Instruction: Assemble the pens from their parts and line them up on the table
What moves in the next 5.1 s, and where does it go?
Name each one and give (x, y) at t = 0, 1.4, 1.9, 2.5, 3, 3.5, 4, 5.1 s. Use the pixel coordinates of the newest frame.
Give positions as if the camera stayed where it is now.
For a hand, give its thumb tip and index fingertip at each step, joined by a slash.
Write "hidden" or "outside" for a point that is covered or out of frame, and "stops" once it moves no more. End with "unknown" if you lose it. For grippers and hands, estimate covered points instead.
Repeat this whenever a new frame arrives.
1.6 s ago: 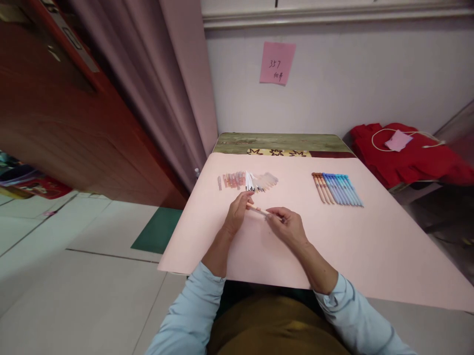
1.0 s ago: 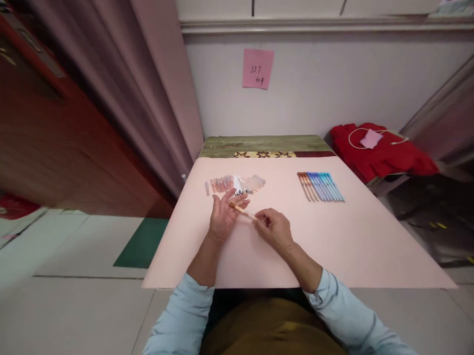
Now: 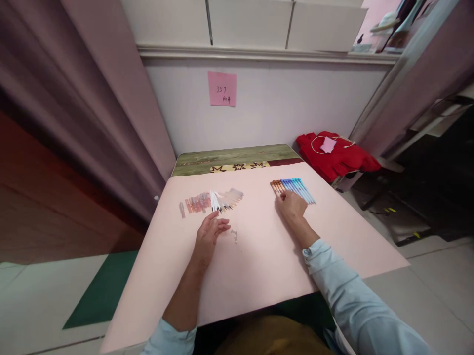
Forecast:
tiny metal spring: hidden hidden (240, 229) (233, 223) (184, 220) hidden hidden hidden
left hand: (217, 219)/(219, 213) (237, 234)/(242, 233) (237, 230)/(243, 231) (231, 224)/(234, 222) (189, 219)/(189, 222) (207, 209)/(205, 220) (197, 211)/(201, 218) (196, 197)/(204, 201)
right hand: (280, 196)/(282, 198) (251, 221)/(250, 223) (250, 219)/(250, 222) (250, 219)/(250, 222) (251, 220)/(252, 223) (250, 219)/(251, 223) (253, 204)/(254, 208) (241, 197)/(240, 195)

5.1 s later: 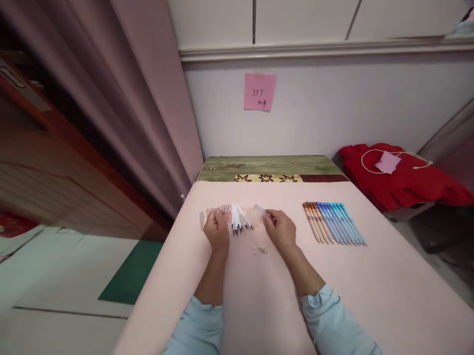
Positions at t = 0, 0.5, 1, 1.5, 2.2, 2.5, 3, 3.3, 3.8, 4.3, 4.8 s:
translucent grey pen barrel: (261, 211) (263, 212) (274, 207) (273, 208) (268, 210) (265, 212) (265, 211) (265, 210) (268, 206) (262, 212) (257, 216)
white ink refill: hidden hidden hidden hidden hidden hidden hidden hidden (237, 215) (225, 214) (228, 213)
left hand: (218, 211)/(226, 214) (221, 214)/(228, 218) (232, 222)/(236, 220) (247, 226)/(246, 221) (251, 229)/(254, 221) (252, 230)/(256, 218) (242, 225)/(237, 226) (242, 225)/(237, 227) (239, 226)/(239, 230) (235, 212)/(234, 215) (239, 212)/(237, 215)
right hand: (267, 216)/(266, 212) (271, 217)/(268, 216) (278, 211)/(279, 207) (277, 212)/(276, 209) (274, 214)/(272, 210) (271, 217)/(267, 213) (272, 216)/(268, 212) (271, 214)/(269, 211) (274, 209)/(268, 211) (268, 216)/(265, 214) (266, 220)/(262, 219)

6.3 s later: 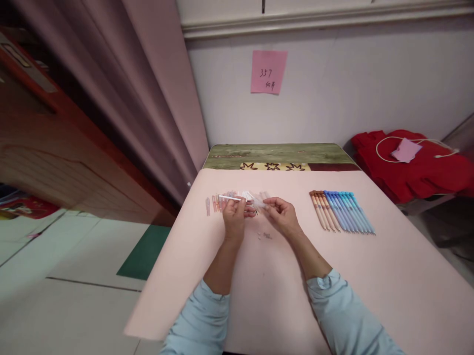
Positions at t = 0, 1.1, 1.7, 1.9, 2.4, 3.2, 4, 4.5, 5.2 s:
translucent grey pen barrel: (260, 204) (258, 207) (257, 208) (258, 208) (257, 210) (262, 203) (275, 193) (260, 206) (256, 209)
translucent grey pen top: (207, 206) (207, 206) (207, 206) (207, 206) (207, 206) (207, 204) (209, 195) (230, 194) (223, 196)
white ink refill: (235, 198) (241, 195) (248, 202) (250, 201) (249, 205) (256, 194) (274, 183) (254, 199) (250, 202)
left hand: (246, 199)/(244, 201) (248, 199)/(247, 198) (252, 202)/(249, 203) (242, 199)/(241, 196) (244, 199)/(243, 204) (209, 209)/(208, 210) (214, 199)/(212, 196) (238, 199)/(236, 200) (232, 197)/(231, 197)
right hand: (266, 207)/(264, 204) (260, 210)/(260, 209) (259, 212)/(260, 210) (259, 213)/(260, 210) (259, 214)/(259, 212) (265, 208)/(265, 206) (275, 199)/(274, 198) (262, 211)/(261, 211) (260, 216)/(260, 214)

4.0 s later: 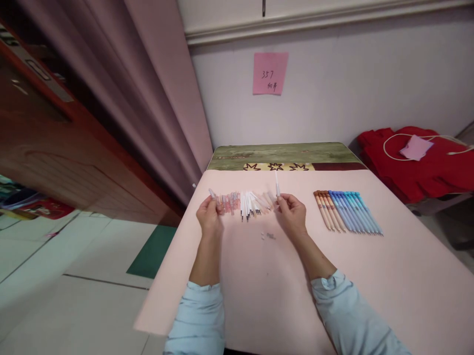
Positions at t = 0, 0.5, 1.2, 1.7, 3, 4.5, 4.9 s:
translucent grey pen barrel: (278, 193) (263, 206) stops
translucent grey pen top: (213, 195) (234, 195) (226, 196) (235, 196) (237, 198) stops
white ink refill: (277, 183) (257, 199) (253, 202) (252, 200) (252, 201) hidden hidden
left hand: (218, 199)/(216, 196) (241, 199)/(239, 200) (236, 197)/(234, 197) (247, 199)/(244, 199) (249, 199)/(246, 199) stops
right hand: (279, 199)/(277, 198) (265, 211)/(265, 211) (263, 215)/(263, 214) (266, 206)/(268, 204) (268, 206)/(267, 203) (269, 204)/(267, 215) (267, 206)/(266, 217)

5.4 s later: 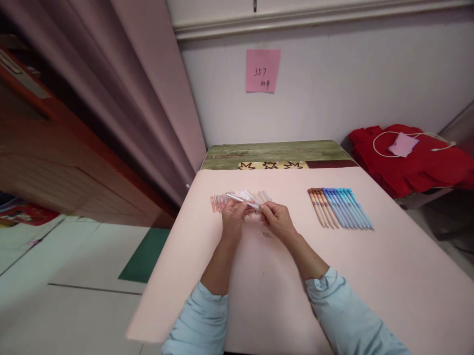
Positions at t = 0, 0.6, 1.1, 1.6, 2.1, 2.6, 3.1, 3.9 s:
translucent grey pen barrel: (254, 205) (254, 206) (254, 207) (256, 209) (254, 211) (296, 214) (311, 208) (353, 241)
translucent grey pen top: (235, 197) (235, 197) (236, 197) (236, 197) (243, 196) (292, 196) (306, 195) (341, 225)
left hand: (248, 201)/(245, 202) (248, 202)/(245, 203) (249, 202)/(244, 204) (248, 202)/(243, 204) (249, 203)/(245, 204) (211, 208)/(209, 205) stops
right hand: (261, 206)/(262, 218) (259, 208)/(260, 216) (257, 210)/(258, 212) (255, 213)/(257, 209) (258, 216)/(258, 214) (299, 222)/(300, 221) (315, 214)/(317, 214) (366, 253)/(364, 254)

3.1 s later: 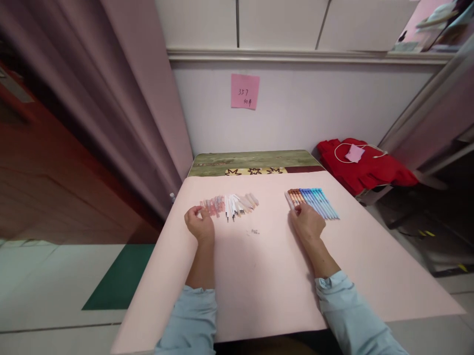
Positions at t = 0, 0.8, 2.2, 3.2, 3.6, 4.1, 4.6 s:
translucent grey pen barrel: (292, 206) (326, 230) (288, 199) (292, 207) stops
translucent grey pen top: (287, 196) (316, 218) (286, 193) stops
right hand: (295, 211)/(297, 211) (335, 237)/(334, 239) (289, 192)/(291, 198) (262, 196)/(264, 200) (262, 195)/(263, 201) (259, 199)/(259, 204) (254, 202)/(257, 203)

